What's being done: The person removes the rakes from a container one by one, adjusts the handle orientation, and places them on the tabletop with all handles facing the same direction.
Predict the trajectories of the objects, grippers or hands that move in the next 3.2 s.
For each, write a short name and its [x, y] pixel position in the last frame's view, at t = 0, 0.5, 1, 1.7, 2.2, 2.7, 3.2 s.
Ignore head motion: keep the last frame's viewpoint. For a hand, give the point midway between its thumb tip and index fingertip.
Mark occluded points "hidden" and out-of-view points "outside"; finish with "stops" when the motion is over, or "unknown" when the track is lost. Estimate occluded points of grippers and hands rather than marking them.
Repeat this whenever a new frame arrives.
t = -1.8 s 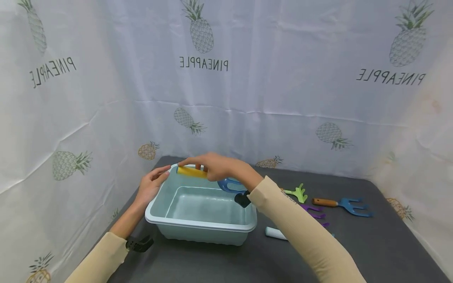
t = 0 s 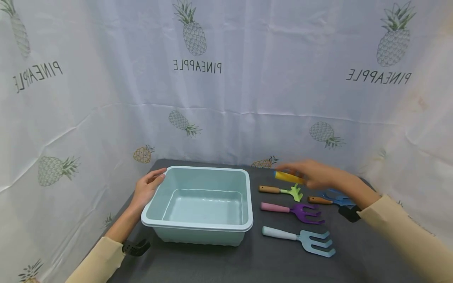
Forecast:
blue rake with yellow handle: [313, 185] [337, 199] [353, 211] [364, 223] [362, 228] [359, 230] [358, 230]
right hand: [293, 177] [321, 191] [338, 207] [356, 222] [355, 227] [349, 228] [349, 228]

